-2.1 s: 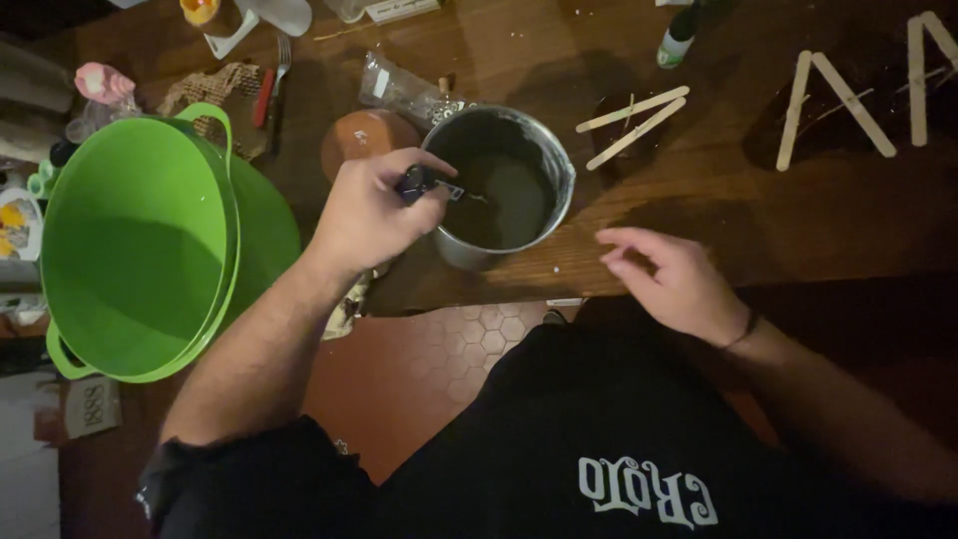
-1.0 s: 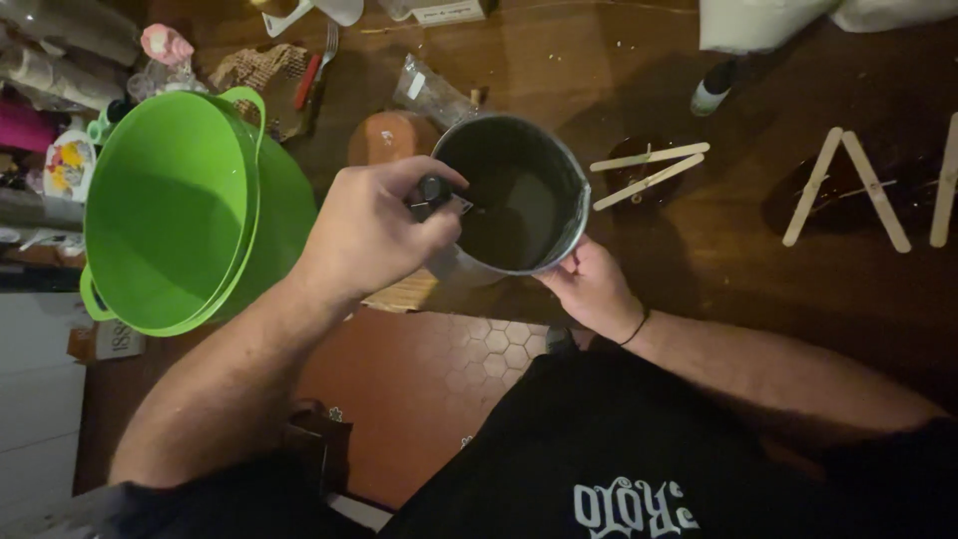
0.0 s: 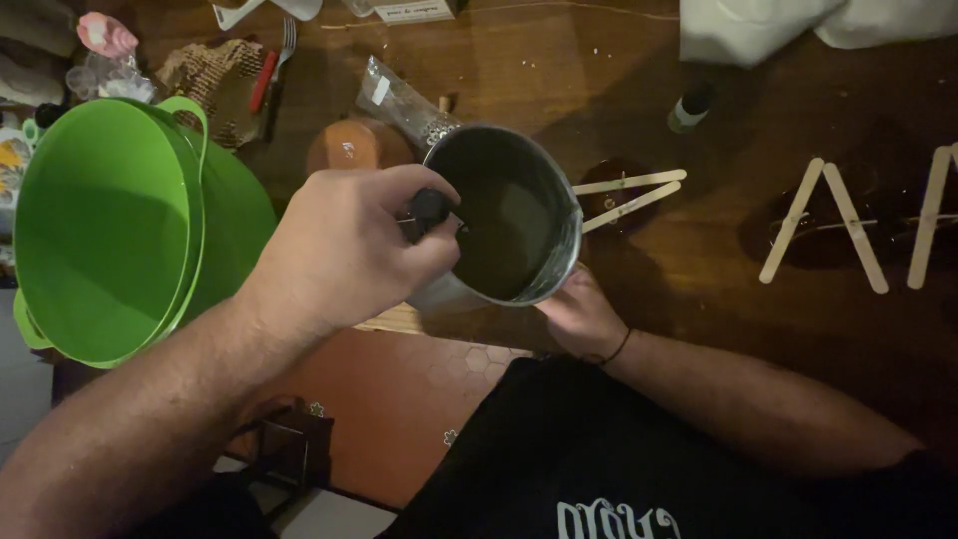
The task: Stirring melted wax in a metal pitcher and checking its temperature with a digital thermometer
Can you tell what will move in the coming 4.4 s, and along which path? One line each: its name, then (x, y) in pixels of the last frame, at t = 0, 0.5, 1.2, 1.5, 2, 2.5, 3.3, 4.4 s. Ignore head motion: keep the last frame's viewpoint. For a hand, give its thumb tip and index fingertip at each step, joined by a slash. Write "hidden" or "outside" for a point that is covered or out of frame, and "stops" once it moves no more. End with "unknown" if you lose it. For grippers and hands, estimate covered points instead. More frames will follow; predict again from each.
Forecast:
metal wax pitcher: (495, 220) (503, 210) (515, 204) (521, 203) (532, 202) stops
black digital thermometer: (431, 211) (441, 197) (460, 186) (469, 181) (477, 176) stops
left hand: (446, 226)/(454, 209) (454, 215)/(461, 199) (473, 202)/(473, 187) (484, 200)/(488, 179) (493, 196)/(491, 171) (499, 198)/(495, 174) (499, 197)/(496, 171) (493, 196)/(493, 179)
right hand: (520, 282)/(509, 282) (529, 286)/(512, 288) (505, 302)/(500, 285) (501, 288)/(502, 292) (495, 321)/(482, 278) (496, 277)/(500, 263) (501, 275)/(489, 253) (500, 280)/(487, 254)

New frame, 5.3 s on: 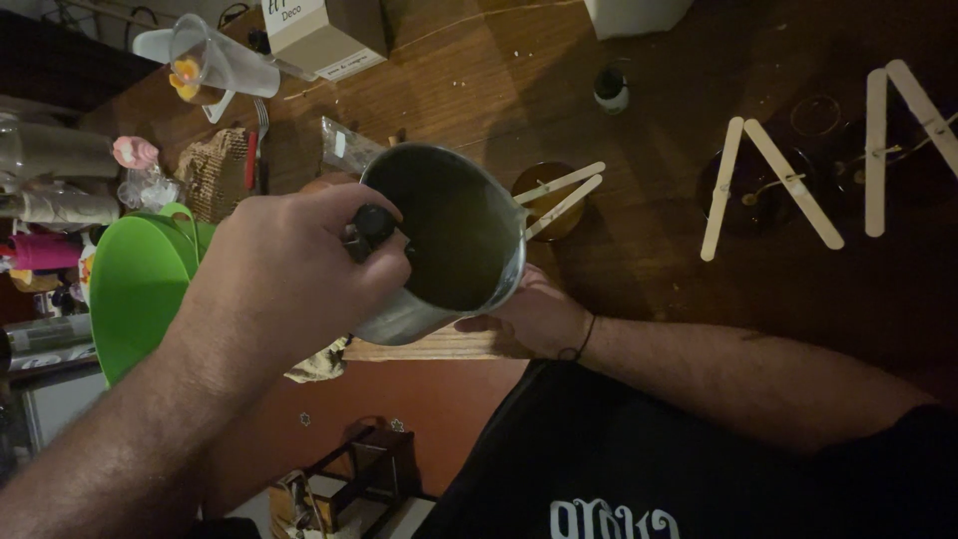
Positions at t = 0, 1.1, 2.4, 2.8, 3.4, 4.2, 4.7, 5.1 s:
black digital thermometer: (373, 228) (372, 228) (375, 224) (374, 224) (375, 223) (358, 239) (358, 247) (351, 250)
left hand: (392, 243)/(395, 229) (392, 242)/(397, 222) (392, 243)/(395, 224) (392, 240)/(395, 223) (392, 240)/(395, 221) (370, 252)/(382, 224) (371, 259)/(381, 230) (365, 263)/(377, 239)
right hand: (463, 301)/(452, 276) (462, 298)/(451, 276) (460, 300)/(450, 275) (461, 300)/(449, 274) (463, 300)/(452, 277) (465, 292)/(464, 267) (470, 293)/(468, 271) (470, 282)/(471, 264)

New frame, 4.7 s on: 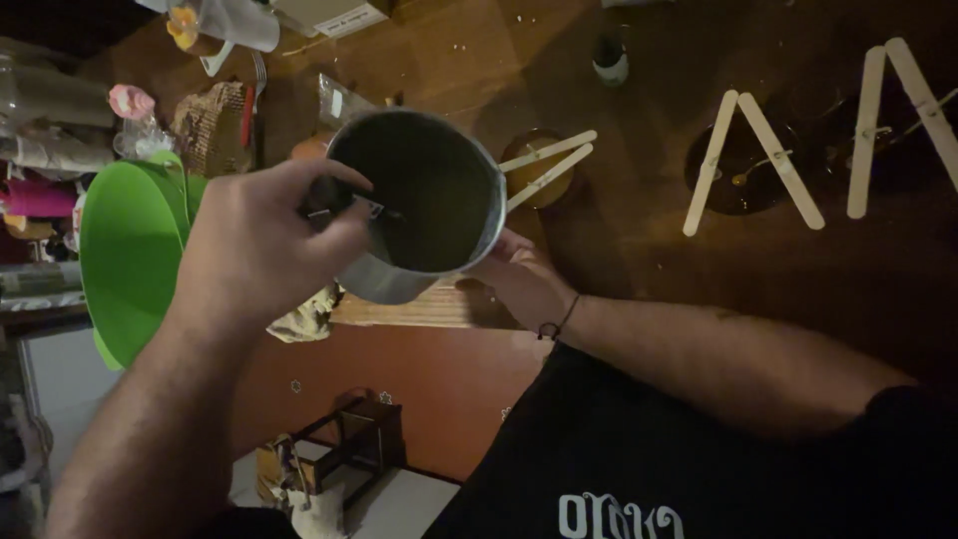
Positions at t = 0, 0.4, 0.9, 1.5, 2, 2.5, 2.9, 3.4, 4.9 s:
metal wax pitcher: (415, 202) (407, 204) (391, 203) (381, 213) (383, 214) (384, 224) (387, 244) (482, 281) (616, 261)
black digital thermometer: (341, 201) (333, 203) (311, 197) (299, 204) (299, 206) (299, 211) (299, 228) (381, 277) (547, 266)
amber jar with wooden wick sticks: (744, 166) (744, 166) (744, 166) (744, 166) (723, 193) (714, 234) (707, 225) stops
left hand: (353, 214)/(365, 187) (347, 217)/(360, 194) (320, 214)/(340, 191) (307, 221)/(328, 198) (308, 226)/(330, 199) (307, 232)/(329, 203) (309, 252)/(330, 221) (394, 297)/(417, 266) (572, 281)/(561, 260)
right hand: (457, 262)/(457, 241) (457, 250)/(460, 233) (509, 305)/(512, 255) (710, 250)/(765, 201) (697, 244)/(755, 178) (668, 264)/(745, 208) (616, 329)/(629, 324) (547, 358)/(542, 310) (571, 359)/(558, 303)

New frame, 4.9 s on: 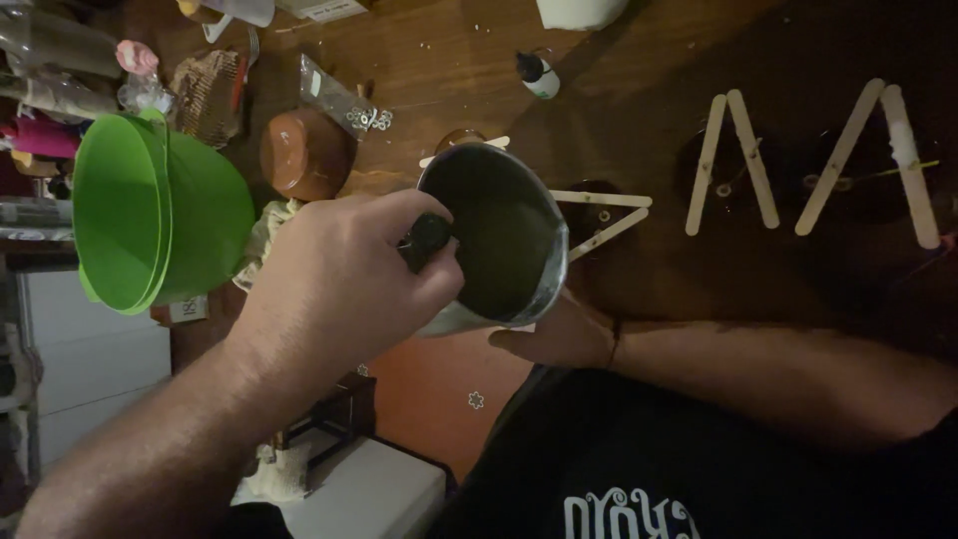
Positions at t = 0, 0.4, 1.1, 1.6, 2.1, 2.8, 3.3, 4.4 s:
metal wax pitcher: (486, 240) (496, 237) (500, 240) stops
black digital thermometer: (428, 237) (441, 232) (444, 231) (446, 230) (448, 229) (443, 231) (444, 228) (449, 222)
left hand: (445, 251)/(443, 234) (451, 248)/(451, 229) (456, 248)/(450, 228) (459, 245)/(453, 232) (461, 245)/(450, 235) (460, 248)/(446, 235) (465, 241)/(450, 218) (471, 237)/(453, 223)
right hand: (496, 335)/(493, 285) (494, 334)/(488, 282) (491, 333)/(479, 286) (491, 327)/(477, 284) (487, 323)/(468, 293) (486, 315)/(478, 303) (485, 319)/(486, 314) (485, 319)/(512, 327)

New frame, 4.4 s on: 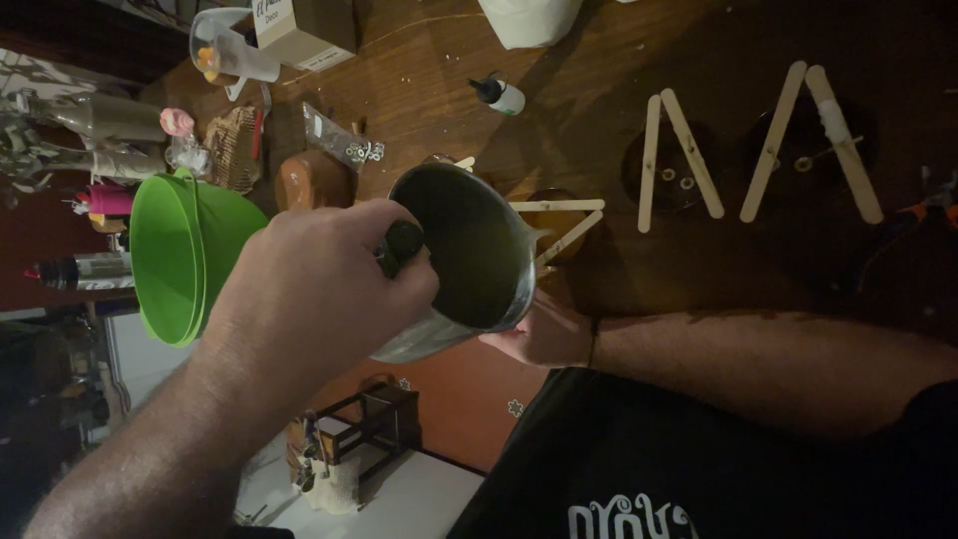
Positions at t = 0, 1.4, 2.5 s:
metal wax pitcher: (457, 259) (429, 256) (425, 257)
black digital thermometer: (401, 244) (355, 267) (343, 275)
left hand: (419, 256)/(409, 244) (366, 283)/(376, 254) (353, 292)/(367, 249)
right hand: (476, 328)/(502, 334) (492, 317)/(476, 310) (509, 337)/(495, 305)

